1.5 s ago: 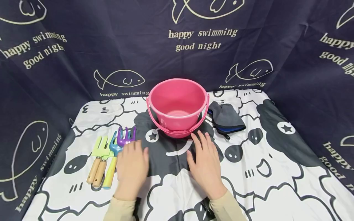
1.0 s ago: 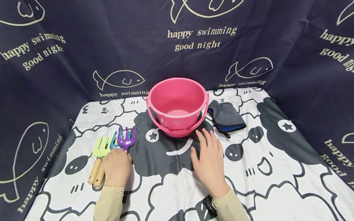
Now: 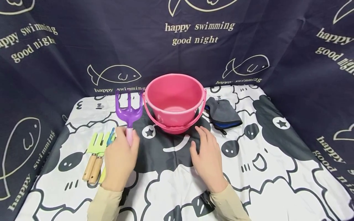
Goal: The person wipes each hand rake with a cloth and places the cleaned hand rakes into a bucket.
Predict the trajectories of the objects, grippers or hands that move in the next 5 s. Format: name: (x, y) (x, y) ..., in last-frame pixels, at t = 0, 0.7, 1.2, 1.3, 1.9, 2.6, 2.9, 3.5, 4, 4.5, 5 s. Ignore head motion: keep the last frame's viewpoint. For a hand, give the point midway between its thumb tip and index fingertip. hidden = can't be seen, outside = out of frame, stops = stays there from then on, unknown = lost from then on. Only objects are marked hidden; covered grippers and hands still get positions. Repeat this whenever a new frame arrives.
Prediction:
purple hand rake with pink handle: (129, 117) (166, 108) (174, 98) (176, 95) (181, 94) (197, 75) (179, 114) (189, 108) (192, 108) (191, 101) (181, 93)
gray cleaning cloth: (223, 114) (217, 112) (215, 109) (215, 109) (224, 97) (176, 92) (179, 91) (197, 85) (200, 84) (242, 70) (224, 81)
left hand: (133, 133) (168, 124) (174, 115) (175, 111) (179, 110) (178, 115) (182, 117) (184, 118) (188, 119) (183, 118) (174, 109)
right hand: (199, 135) (225, 105) (219, 107) (220, 107) (233, 93) (190, 91) (189, 91) (203, 82) (210, 82) (252, 70) (238, 81)

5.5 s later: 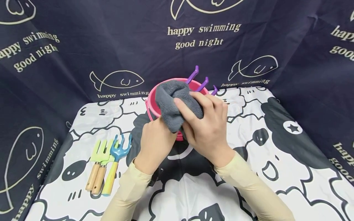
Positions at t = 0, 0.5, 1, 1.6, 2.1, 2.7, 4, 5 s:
purple hand rake with pink handle: (202, 87) (200, 81) (189, 113) (192, 109) (194, 108) (194, 108) (194, 93) (183, 105)
gray cleaning cloth: (175, 103) (179, 102) (202, 93) (211, 93) (217, 89) (238, 76) (175, 109) (204, 97)
left hand: (174, 127) (179, 127) (186, 122) (185, 122) (184, 121) (179, 123) (170, 126) (173, 120)
right hand: (183, 109) (184, 105) (210, 89) (219, 86) (224, 85) (245, 70) (182, 112) (210, 92)

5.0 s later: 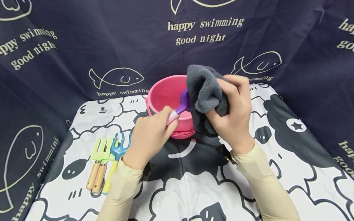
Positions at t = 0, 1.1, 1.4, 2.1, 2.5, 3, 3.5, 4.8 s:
purple hand rake with pink handle: (184, 103) (177, 96) (177, 96) (190, 79) (195, 78) (185, 104) (188, 104) (173, 107)
gray cleaning cloth: (205, 95) (234, 83) (221, 91) (175, 105) (182, 102) (201, 94) (205, 93) (190, 108)
left hand: (173, 119) (166, 109) (166, 108) (164, 117) (171, 114) (180, 113) (183, 113) (173, 110)
right hand: (212, 90) (246, 77) (231, 91) (184, 105) (189, 100) (212, 87) (215, 84) (200, 100)

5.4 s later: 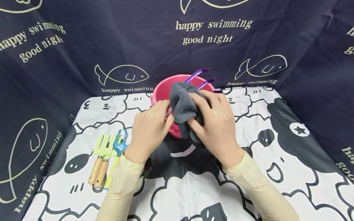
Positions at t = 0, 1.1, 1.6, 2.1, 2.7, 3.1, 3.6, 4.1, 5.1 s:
purple hand rake with pink handle: (196, 81) (180, 109) (193, 103) (194, 102) (192, 101) (186, 96) (187, 96) (195, 100) (210, 82)
gray cleaning cloth: (185, 105) (197, 104) (210, 94) (213, 94) (216, 92) (221, 90) (262, 78) (256, 86) (183, 102)
left hand: (173, 109) (183, 110) (186, 112) (187, 112) (183, 112) (177, 107) (177, 107) (184, 109) (178, 117)
right hand: (193, 102) (206, 98) (220, 88) (222, 86) (226, 86) (231, 84) (274, 72) (265, 83) (180, 111)

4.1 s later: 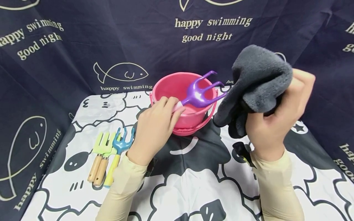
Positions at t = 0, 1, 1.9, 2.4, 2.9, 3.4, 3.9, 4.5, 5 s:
purple hand rake with pink handle: (195, 98) (209, 80) (218, 77) (182, 111) (192, 107) (200, 104) (203, 104) stops
gray cleaning cloth: (256, 83) (183, 100) (192, 92) (202, 88) (211, 86) (219, 85) (232, 82) (243, 76) (263, 70)
left hand: (183, 107) (178, 115) (181, 116) (186, 110) (189, 112) stops
right hand: (265, 81) (180, 109) (193, 94) (203, 89) (211, 84) (224, 81) (237, 78) (248, 73) (271, 65)

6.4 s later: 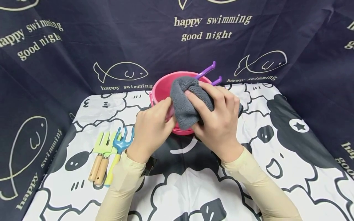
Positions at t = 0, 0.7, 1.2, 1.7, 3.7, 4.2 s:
purple hand rake with pink handle: (205, 73) (187, 101) (194, 97) (196, 96) (187, 106) hidden
gray cleaning cloth: (189, 100) (205, 89) (214, 90) (226, 86) hidden hidden
left hand: (175, 109) (185, 107) (186, 108) (185, 108) (185, 95) (198, 107)
right hand: (194, 100) (207, 89) (220, 82) (232, 78) unknown

